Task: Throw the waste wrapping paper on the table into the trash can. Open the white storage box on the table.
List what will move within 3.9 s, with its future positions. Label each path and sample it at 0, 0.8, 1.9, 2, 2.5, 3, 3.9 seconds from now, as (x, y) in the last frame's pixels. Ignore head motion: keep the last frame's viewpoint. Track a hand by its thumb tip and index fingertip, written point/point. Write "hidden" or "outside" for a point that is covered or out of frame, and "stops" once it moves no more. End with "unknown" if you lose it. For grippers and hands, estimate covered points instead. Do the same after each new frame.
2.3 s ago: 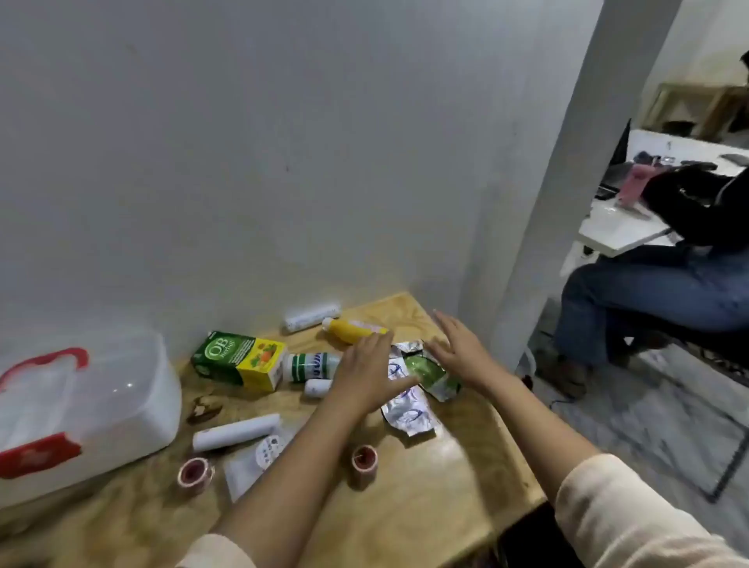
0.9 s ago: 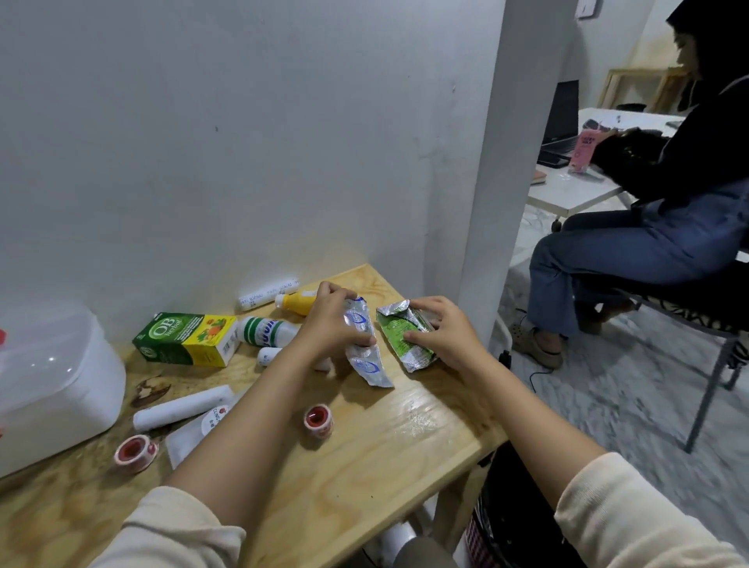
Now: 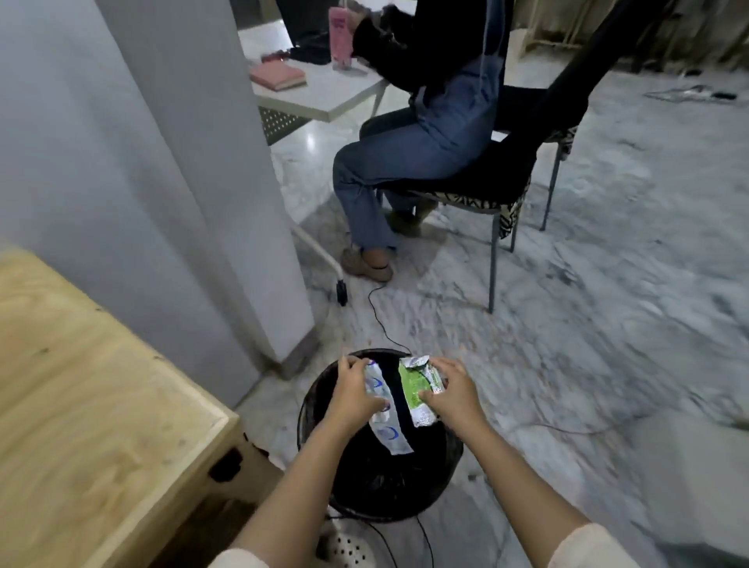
silver and blue wrapper: (385, 410) (388, 442) hidden hidden hidden hidden hidden
green foil wrapper: (419, 389) (381, 425) hidden hidden hidden hidden hidden
left hand: (388, 406)/(369, 363) (373, 429)/(353, 402) outside unknown
right hand: (423, 397)/(426, 362) (406, 424)/(415, 398) outside outside unknown

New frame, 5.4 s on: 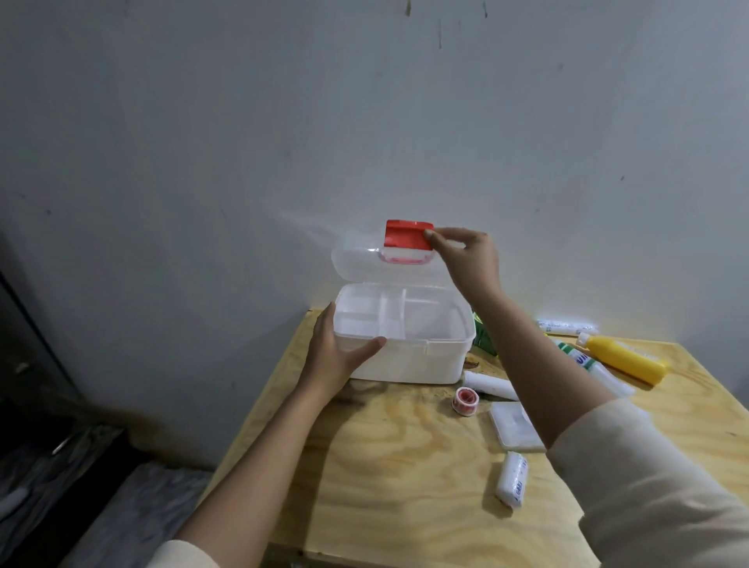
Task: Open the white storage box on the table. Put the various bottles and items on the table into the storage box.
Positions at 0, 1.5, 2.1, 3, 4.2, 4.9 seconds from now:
white storage box with red handle: (404, 328) (402, 346) (401, 347) stops
green and yellow carton: (482, 337) (482, 337) (499, 330) (463, 319) (429, 347) (429, 347)
flat white gauze packet: (517, 425) (517, 425) (517, 425) (517, 425) (517, 425) (540, 423)
left hand: (382, 338)/(344, 298) (378, 361)/(337, 312) (386, 357)/(346, 308) (391, 355)/(354, 312) (397, 356)/(343, 320) (387, 352)/(326, 316)
right hand: (425, 227)/(424, 232) (470, 274)/(468, 252) (494, 347)/(511, 315) (461, 326)/(466, 283) (489, 345)/(491, 324) (545, 445)/(550, 399)

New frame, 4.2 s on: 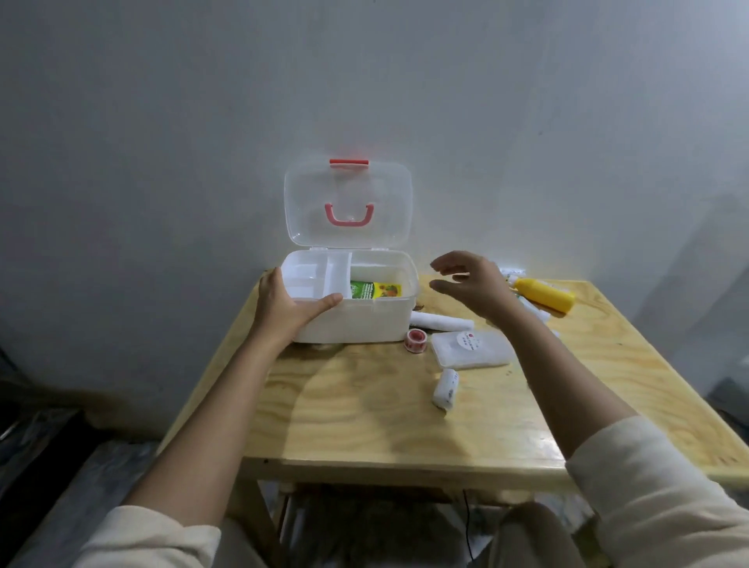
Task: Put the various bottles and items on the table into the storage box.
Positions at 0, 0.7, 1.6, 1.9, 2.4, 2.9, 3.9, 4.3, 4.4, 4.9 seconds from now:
flat white gauze packet: (472, 348) (470, 345) (370, 280) (367, 283) stops
long white bandage roll: (442, 322) (442, 322) (442, 322) (442, 322) (442, 322) (442, 322) (474, 326) (488, 324) (483, 324) (465, 324)
long white bandage roll: (535, 312) (535, 312) (535, 312) (535, 312) (535, 312) (535, 312) (535, 312) (503, 321) (493, 317) (469, 316)
left hand: (346, 295)/(296, 270) (337, 295)/(280, 267) (346, 297)/(300, 258) (344, 298)/(295, 258) (344, 298)/(300, 259) (346, 298)/(300, 259) (347, 297)/(298, 270) stops
right hand: (427, 282)/(428, 264) (474, 362)/(480, 326) (368, 296)/(375, 263) (367, 299)/(374, 267) (380, 290)/(387, 289) (364, 288)/(370, 268) (481, 324)/(479, 318) (492, 323)/(495, 318) (481, 324)/(493, 320) (465, 327)/(471, 309)

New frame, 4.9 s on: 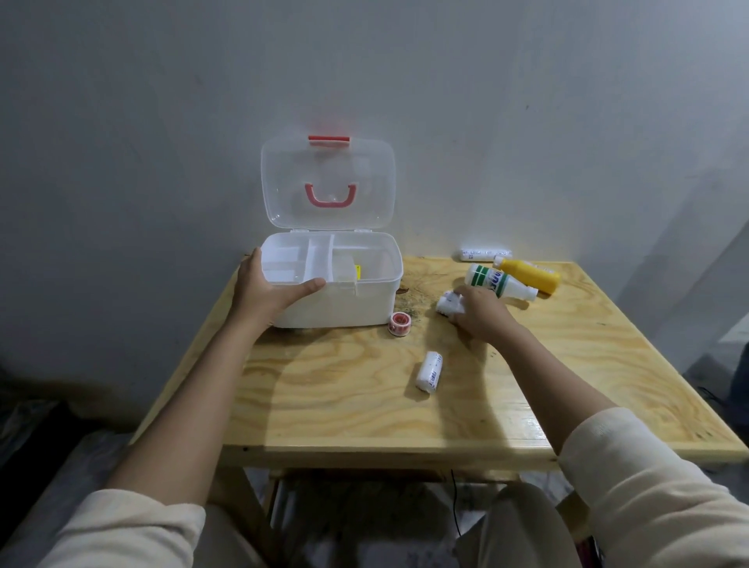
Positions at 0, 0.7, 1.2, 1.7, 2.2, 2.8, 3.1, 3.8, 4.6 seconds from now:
long white bandage roll: (449, 307) (373, 243) (381, 252) (365, 249) stops
long white bandage roll: (454, 299) (382, 230) (390, 245) (384, 253) stops
white bottle with green label: (500, 282) (500, 282) (500, 282) (500, 282) (500, 282) (488, 278) (488, 239) (356, 261) (343, 265)
right hand: (449, 309)/(456, 291) (363, 242)/(381, 214) (372, 257)/(379, 232) (378, 248)/(384, 231) (464, 253)/(464, 242) (496, 285)/(504, 282) (500, 235)/(507, 242) (345, 252)/(354, 241) (428, 229)/(429, 223)

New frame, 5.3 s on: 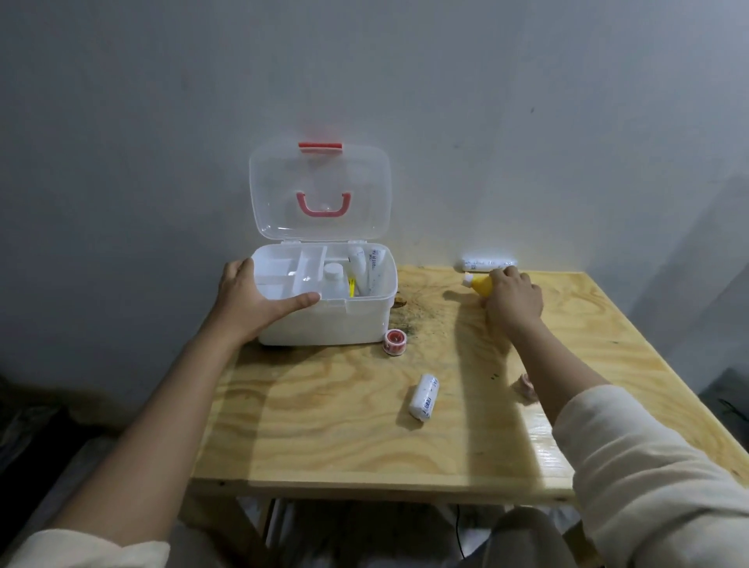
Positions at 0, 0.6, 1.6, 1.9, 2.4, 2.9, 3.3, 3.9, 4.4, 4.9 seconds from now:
yellow bottle with white cap: (486, 285) (376, 243) (355, 290) (367, 289) stops
short white bandage roll: (424, 397) (424, 397) (424, 397) hidden hidden hidden hidden hidden (405, 208) hidden
white bandage roll with printed wrap: (487, 263) (487, 263) (487, 263) (487, 263) (487, 263) (487, 263) (470, 268) (446, 286) (386, 195) (278, 248)
left hand: (316, 296)/(269, 255) (321, 297)/(268, 260) (320, 292)/(261, 258) (320, 294)/(252, 270) (327, 285)/(255, 263) (322, 283)/(258, 255) (321, 283)/(258, 252) (322, 288)/(262, 254) (327, 310)/(288, 269) (300, 320)/(283, 272)
right hand: (490, 288)/(496, 276) (373, 237)/(387, 212) (366, 279)/(364, 266) (397, 356)/(415, 334) (443, 334)/(444, 312) (459, 279)/(472, 261) (471, 264)/(486, 273) (444, 293)/(456, 283) (389, 194)/(391, 205) (289, 255)/(310, 255)

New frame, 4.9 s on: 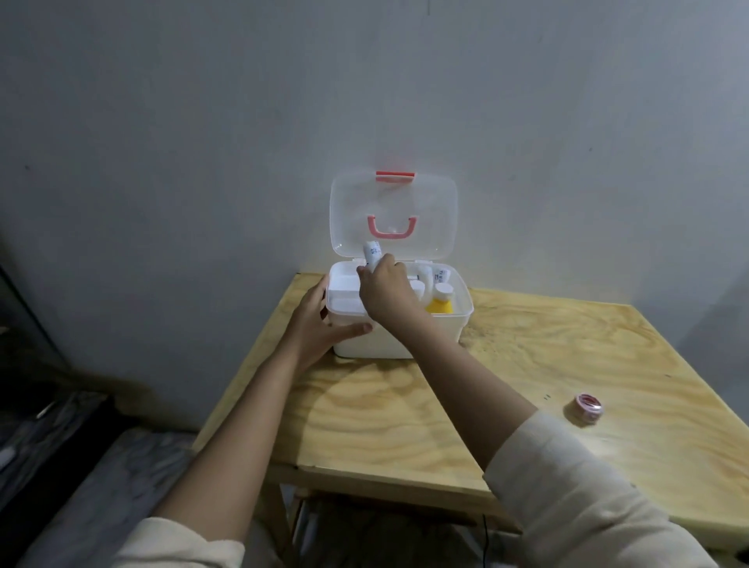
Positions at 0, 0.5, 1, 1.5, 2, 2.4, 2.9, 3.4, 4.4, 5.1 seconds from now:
white bandage roll with printed wrap: (374, 258) (365, 268) (360, 273) (370, 276) (380, 280) (387, 283) stops
red and white tape roll: (459, 357) (459, 357) (459, 357) (459, 357) (459, 357) (459, 357) (459, 357) (460, 358) (461, 360) (507, 304)
left hand: (367, 326)/(352, 281) (365, 323)/(347, 277) (365, 323)/(338, 274) (364, 321)/(339, 273) (366, 323)/(346, 277) (366, 325)/(351, 285) (372, 323)/(351, 283) (382, 314)/(338, 283) (372, 317)/(350, 288) (381, 318)/(350, 282)
right hand: (363, 266)/(378, 267) (369, 282)/(373, 280) (378, 293)/(374, 274) (372, 283)/(370, 265) (353, 295)/(351, 287) (358, 294)/(346, 296) (369, 294)/(360, 292) (423, 299)/(413, 289) (447, 361)/(455, 356) (488, 298)/(490, 294)

